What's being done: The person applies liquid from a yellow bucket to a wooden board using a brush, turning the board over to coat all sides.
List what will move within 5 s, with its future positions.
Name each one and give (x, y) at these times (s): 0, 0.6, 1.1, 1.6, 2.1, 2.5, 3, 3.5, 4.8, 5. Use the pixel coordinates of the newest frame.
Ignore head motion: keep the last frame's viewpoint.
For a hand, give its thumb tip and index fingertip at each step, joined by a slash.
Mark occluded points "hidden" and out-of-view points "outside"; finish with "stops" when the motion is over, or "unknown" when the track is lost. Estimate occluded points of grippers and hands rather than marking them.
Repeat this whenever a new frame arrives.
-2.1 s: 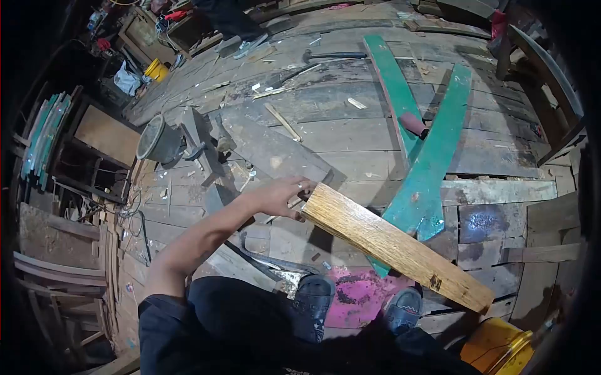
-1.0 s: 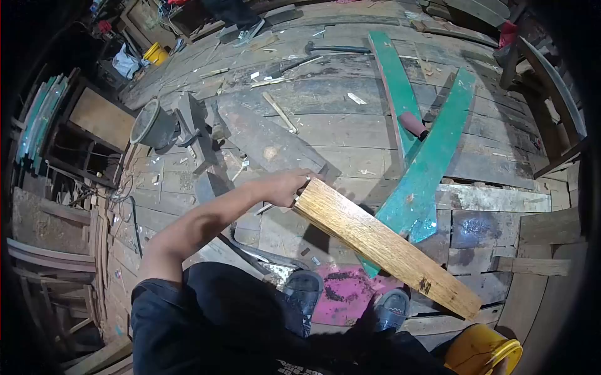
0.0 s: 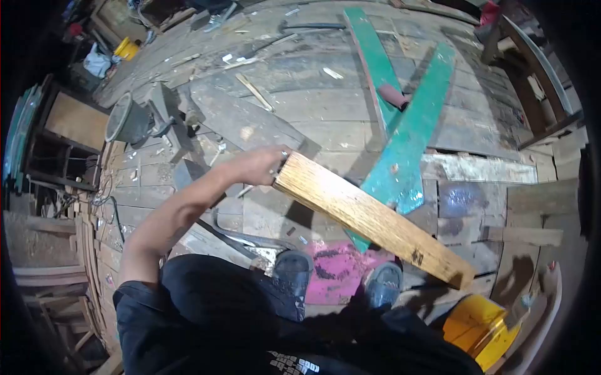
wooden board: (370, 217) (380, 226) (377, 230) (377, 230) (377, 230) (365, 226) (363, 222) (368, 218) (402, 236) (401, 236)
paintbrush with red-tipped handle: (528, 298) (434, 236) (354, 185) (355, 198) (320, 176) (320, 181) (342, 191) (379, 211) (485, 282) (484, 281)
left hand: (280, 179)/(299, 157) (268, 192)/(278, 165) (271, 211)/(273, 190) (264, 220)/(265, 202) (270, 215)/(266, 198) (277, 193)/(282, 164) (280, 195)/(285, 166) (282, 198)/(286, 166) (273, 182)/(285, 173) (271, 183)/(283, 172)
right hand: (541, 268)/(544, 264) (442, 226)/(438, 235) (356, 197)/(354, 188) (376, 217)/(372, 200) (349, 197)/(338, 174) (346, 204)/(329, 178) (367, 213)/(359, 195) (403, 233)/(392, 212) (494, 290)/(492, 286) (492, 287)/(492, 285)

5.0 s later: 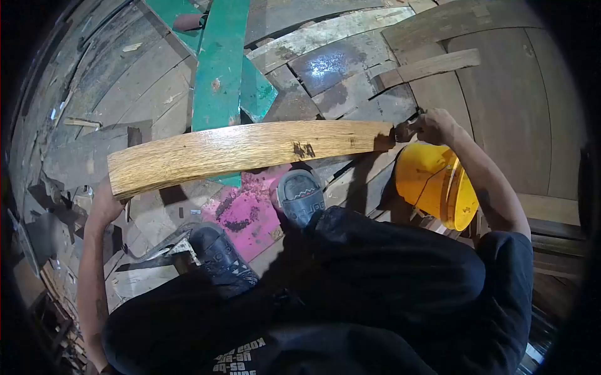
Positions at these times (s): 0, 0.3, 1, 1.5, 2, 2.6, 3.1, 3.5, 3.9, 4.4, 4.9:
wooden board: (260, 145) (253, 146) (249, 156) (226, 157) (238, 152) (222, 155) (216, 164) (222, 163) (218, 161) (215, 163) (211, 163)
paintbrush with red-tipped handle: (408, 130) (379, 133) (222, 166) (181, 145) (354, 122) (380, 117) (255, 138) (101, 168) (67, 171) (95, 163) (182, 131)
left hand: (128, 191)/(130, 173) (129, 193)/(128, 172) (120, 195)/(113, 169) (106, 180)/(111, 168) (109, 174)/(115, 165) (105, 180)/(104, 154) (104, 185)/(101, 158) (107, 190)/(99, 159) (108, 192)/(100, 165) (108, 189)/(100, 160) (104, 188)/(104, 153)
right hand: (423, 132)/(421, 130) (391, 128)/(393, 128) (220, 155)/(225, 141) (202, 131)/(189, 129) (382, 118)/(364, 109) (385, 109)/(386, 107) (248, 111)/(260, 106) (61, 183)/(92, 161) (49, 187)/(73, 160) (103, 176)/(104, 154) (206, 132)/(199, 120)

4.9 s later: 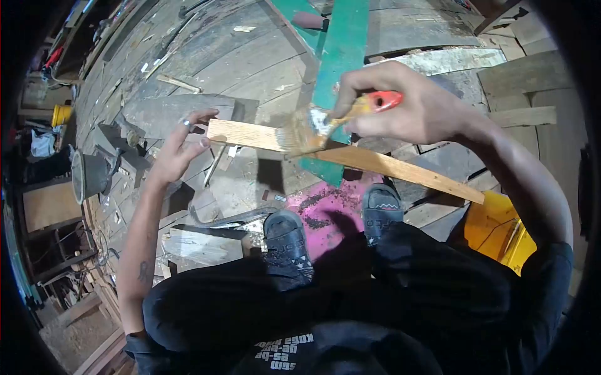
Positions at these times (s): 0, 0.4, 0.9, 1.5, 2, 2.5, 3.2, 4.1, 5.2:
wooden board: (349, 156) (372, 161) (386, 163) (365, 157) (333, 152) (328, 161) (324, 129) (346, 140) (346, 140)
paintbrush with red-tipped handle: (333, 119) (452, 162) (499, 184) (463, 154) (439, 150) (400, 132) (410, 116) (372, 121) (294, 97)
left hand: (209, 145)/(215, 114) (203, 128)/(214, 107) (204, 125)/(216, 103) (202, 138)/(209, 117) (211, 137)/(223, 115) (208, 156)/(217, 118) (214, 113)/(220, 67) (227, 167)/(228, 140) (227, 197)/(227, 182)
right hand: (361, 128)/(348, 115) (477, 162)/(468, 154) (501, 179)/(497, 179) (448, 127)/(457, 141) (420, 118)/(438, 137) (386, 89)/(398, 122) (405, 53)/(411, 97) (361, 100)/(369, 108) (330, 123)/(307, 112)

